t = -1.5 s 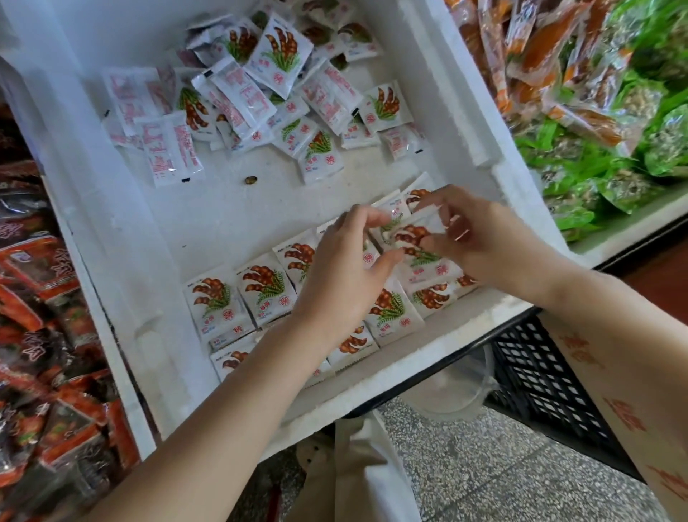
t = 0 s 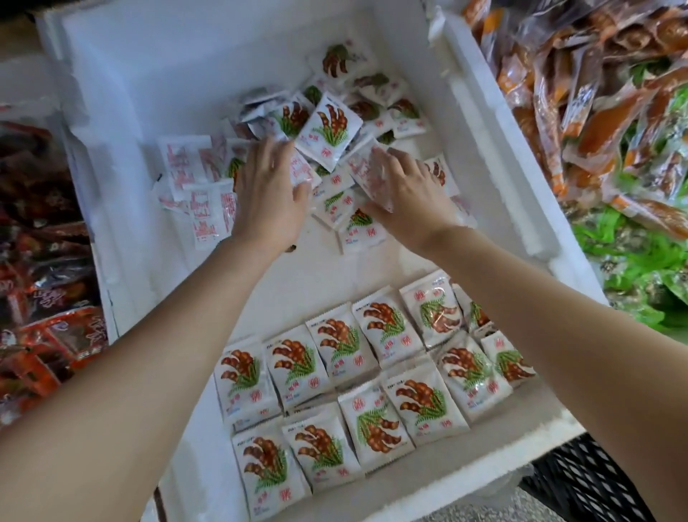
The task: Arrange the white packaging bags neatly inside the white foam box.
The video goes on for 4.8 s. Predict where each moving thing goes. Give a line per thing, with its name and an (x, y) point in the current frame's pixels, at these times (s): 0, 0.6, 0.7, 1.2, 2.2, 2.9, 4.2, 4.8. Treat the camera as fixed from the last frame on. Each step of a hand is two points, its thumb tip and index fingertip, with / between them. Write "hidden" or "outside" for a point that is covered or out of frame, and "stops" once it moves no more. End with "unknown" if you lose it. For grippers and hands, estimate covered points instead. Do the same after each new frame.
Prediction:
white snack packet: (301, 170) (285, 223) (274, 239) (269, 251) (142, 304) (153, 337) (258, 436) (271, 477)
white snack packet: (371, 172) (387, 193) (378, 223) (302, 277) (185, 334) (191, 364) (151, 395) (157, 402)
white snack packet: hidden (309, 271) (315, 294) (315, 294) (243, 372) (246, 390) stops
white snack packet: (329, 129) (357, 158) (367, 182) stops
left hand: (305, 179)/(289, 137) (286, 226)/(284, 213) (270, 225)/(267, 223) (284, 260)/(289, 255) (161, 311)/(155, 288) (173, 345)/(169, 318) (165, 386)/(143, 366) (172, 389)/(148, 378)
right hand: (363, 199)/(379, 144) (394, 198)/(391, 215) (390, 212)/(383, 234) (307, 242)/(313, 235) (218, 354)/(219, 337) (225, 367)/(218, 343) (253, 444)/(238, 411) (235, 474)/(228, 453)

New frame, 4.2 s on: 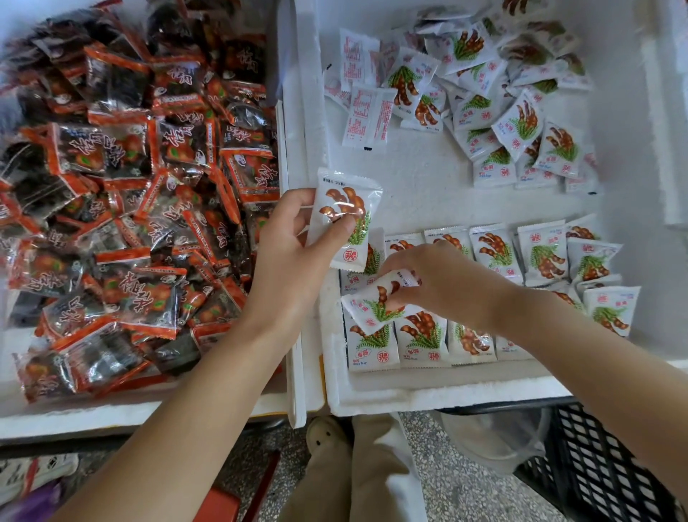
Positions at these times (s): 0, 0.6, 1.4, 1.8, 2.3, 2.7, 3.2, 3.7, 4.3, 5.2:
white snack packet: (380, 301) (378, 339) (372, 335) stops
white snack packet: (346, 219) (350, 228) (385, 243) (450, 229) (415, 258) (431, 254) stops
white snack packet: (520, 123) (520, 123) (520, 123) (520, 123) (520, 123) (520, 123) (521, 120) (523, 121) (477, 156) (422, 177)
white snack packet: (560, 149) (560, 149) (560, 149) (560, 149) (560, 149) (560, 149) (556, 151) (541, 144) (532, 156) (452, 251)
white snack packet: hidden hidden hidden hidden hidden hidden hidden (517, 120) (458, 133) (411, 149)
left hand: (353, 218)/(343, 195) (355, 223)/(346, 204) (396, 249)/(385, 226) (395, 242)/(399, 206) (375, 255)/(386, 229) (452, 178)/(452, 147) (530, 133)/(511, 116) (548, 111)/(557, 137) (490, 151)/(484, 147) (437, 170)/(434, 157)
right hand: (381, 303)/(368, 277) (355, 324)/(349, 309) (412, 252)/(411, 225) (458, 212)/(460, 216) (407, 235)/(399, 221) (500, 172)/(504, 137) (549, 162)/(562, 138) (539, 161)/(541, 125) (525, 180)/(540, 161) (463, 239)/(462, 240)

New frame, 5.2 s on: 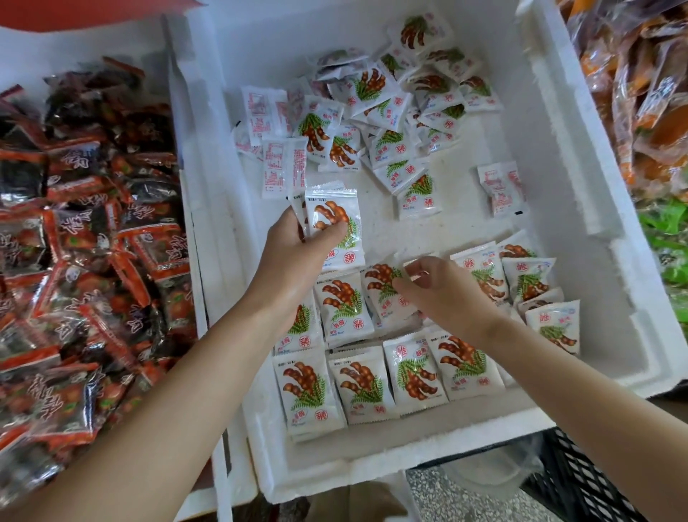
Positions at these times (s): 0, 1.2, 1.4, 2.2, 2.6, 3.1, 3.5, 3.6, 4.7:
white snack packet: (334, 226) (438, 268) (433, 285) stops
white snack packet: (312, 205) (373, 262) (379, 263) (500, 246) (487, 275) stops
white snack packet: (502, 187) (502, 187) (502, 187) (502, 187) (502, 187) (488, 182) (460, 183) (461, 191) (421, 211)
white snack packet: (417, 194) (417, 194) (417, 194) (417, 194) (417, 194) (417, 194) (425, 197) (425, 197) (349, 193)
white snack packet: (396, 172) (396, 172) (396, 172) (396, 172) (396, 172) (396, 172) (396, 172) (396, 172) (441, 167)
left hand: (343, 220)/(340, 206) (381, 252)/(385, 243) (388, 260)/(389, 246) (462, 263)/(454, 239) (450, 293)/(442, 241) (409, 191)/(391, 152) (426, 207)/(423, 182) (431, 202)/(422, 179) (352, 195)/(348, 186)
right hand: (393, 279)/(396, 278) (443, 253)/(455, 259) (435, 268)/(442, 258) (502, 226)/(499, 228) (482, 248)/(465, 246) (480, 202)/(485, 168) (455, 194)/(481, 154) (474, 172)/(483, 156) (458, 144)/(461, 156)

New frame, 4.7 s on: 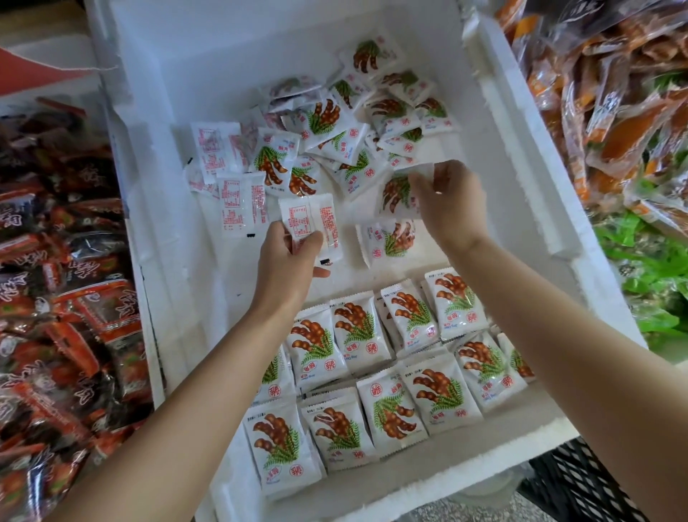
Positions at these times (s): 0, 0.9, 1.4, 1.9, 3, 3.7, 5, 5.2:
white snack packet: (387, 239) (393, 236) (415, 204) (498, 364) (500, 377) (500, 377) hidden hidden
white snack packet: (312, 226) (316, 206) (314, 214) (367, 251) (424, 327) (463, 323) (449, 352) (423, 362)
white snack packet: (403, 194) (337, 233) (339, 242) (389, 284) (480, 318) (583, 338) hidden hidden
left hand: (314, 230)/(310, 220) (342, 237)/(327, 220) (346, 247)/(332, 227) (398, 293)/(384, 270) (451, 344)/(450, 326) (469, 328)/(468, 320) (426, 362)/(424, 328) (445, 398)/(446, 356)
right hand: (417, 171)/(421, 183) (389, 252)/(412, 214) (428, 178)/(432, 204) (480, 324)/(483, 337) (499, 325)/(508, 315) (560, 326)/(583, 311) (460, 336)/(469, 323) (443, 328)/(438, 317)

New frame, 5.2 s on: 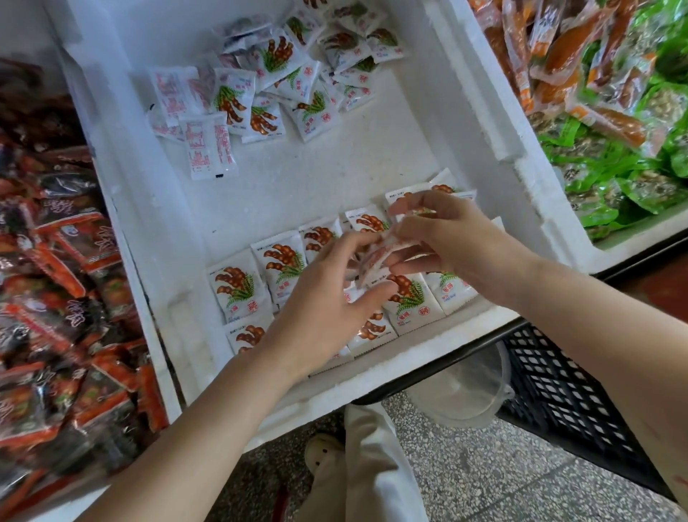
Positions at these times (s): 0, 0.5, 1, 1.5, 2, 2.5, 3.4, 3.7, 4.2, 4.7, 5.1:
white snack packet: (376, 256) (354, 266) (363, 317) stops
white snack packet: (209, 145) (209, 145) (209, 145) (209, 145) (199, 151) (219, 201) (250, 216) (250, 216) (250, 216) (225, 180) (208, 221)
white snack packet: (233, 99) (233, 99) (233, 99) (233, 99) (241, 96) (286, 164) (234, 143) (197, 139) (104, 163) (97, 214) hidden
white snack packet: (274, 56) (274, 56) (274, 56) (274, 56) (274, 56) (274, 56) (252, 80) (232, 127) (139, 171) (140, 216) (162, 219)
white snack packet: (263, 121) (263, 121) (263, 121) (263, 121) (266, 122) (299, 180) (287, 187) stops
white snack packet: (314, 108) (314, 108) (314, 108) (314, 108) (314, 108) (318, 152) (318, 161) stops
white snack packet: (385, 43) (385, 43) (385, 43) (385, 43) (384, 41) (367, 89) (370, 96) stops
left hand: (395, 280)/(394, 245) (333, 299)/(332, 266) (325, 312)/(324, 275) (287, 202)/(279, 166) (276, 122)/(234, 78) (296, 175)/(282, 142) (203, 138)/(221, 147) (191, 137)/(210, 144) (145, 161)/(141, 159) (142, 202)/(134, 206) (181, 199)/(177, 205)
right hand: (390, 221)/(386, 214) (351, 249)/(362, 249) (344, 297)/(335, 288) (336, 189)/(325, 145) (313, 90)/(327, 46) (323, 145)/(334, 107) (272, 59)/(275, 59) (243, 95)/(244, 95) (226, 192)/(221, 152) (219, 184)/(230, 165) (191, 207)/(179, 185)

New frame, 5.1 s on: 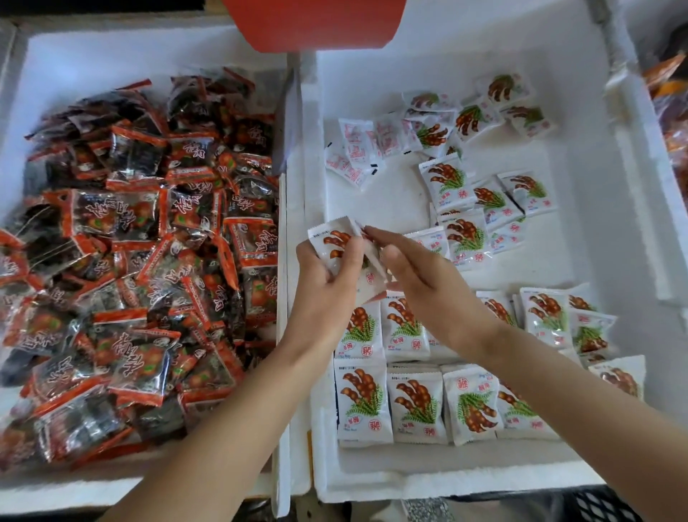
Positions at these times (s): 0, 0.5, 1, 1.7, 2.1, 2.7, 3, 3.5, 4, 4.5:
white snack packet: (371, 264) (400, 277) (357, 321) (359, 328) (359, 333) hidden hidden hidden hidden hidden
white snack packet: hidden hidden hidden hidden (349, 281) (392, 304) (427, 304) (456, 301) (476, 297) (462, 321)
white snack packet: (339, 250) (316, 258) (316, 270) (381, 304) (415, 304) (411, 326) stops
left hand: (366, 241)/(347, 239) (336, 259)/(318, 233) (337, 271)/(321, 247) (375, 275)/(381, 291) (350, 270)/(356, 258) (387, 291)/(388, 280) (460, 327)/(436, 281) (443, 289)/(452, 295) (475, 284)/(456, 270) (412, 310)/(413, 266)
right hand: (376, 252)/(362, 226) (401, 268)/(406, 283) (356, 311)/(369, 295) (375, 315)/(387, 297) (425, 298)/(429, 309) (417, 284)/(420, 252) (436, 302)/(427, 274) (467, 302)/(453, 304) (448, 317)/(454, 292) (451, 299)/(449, 289)

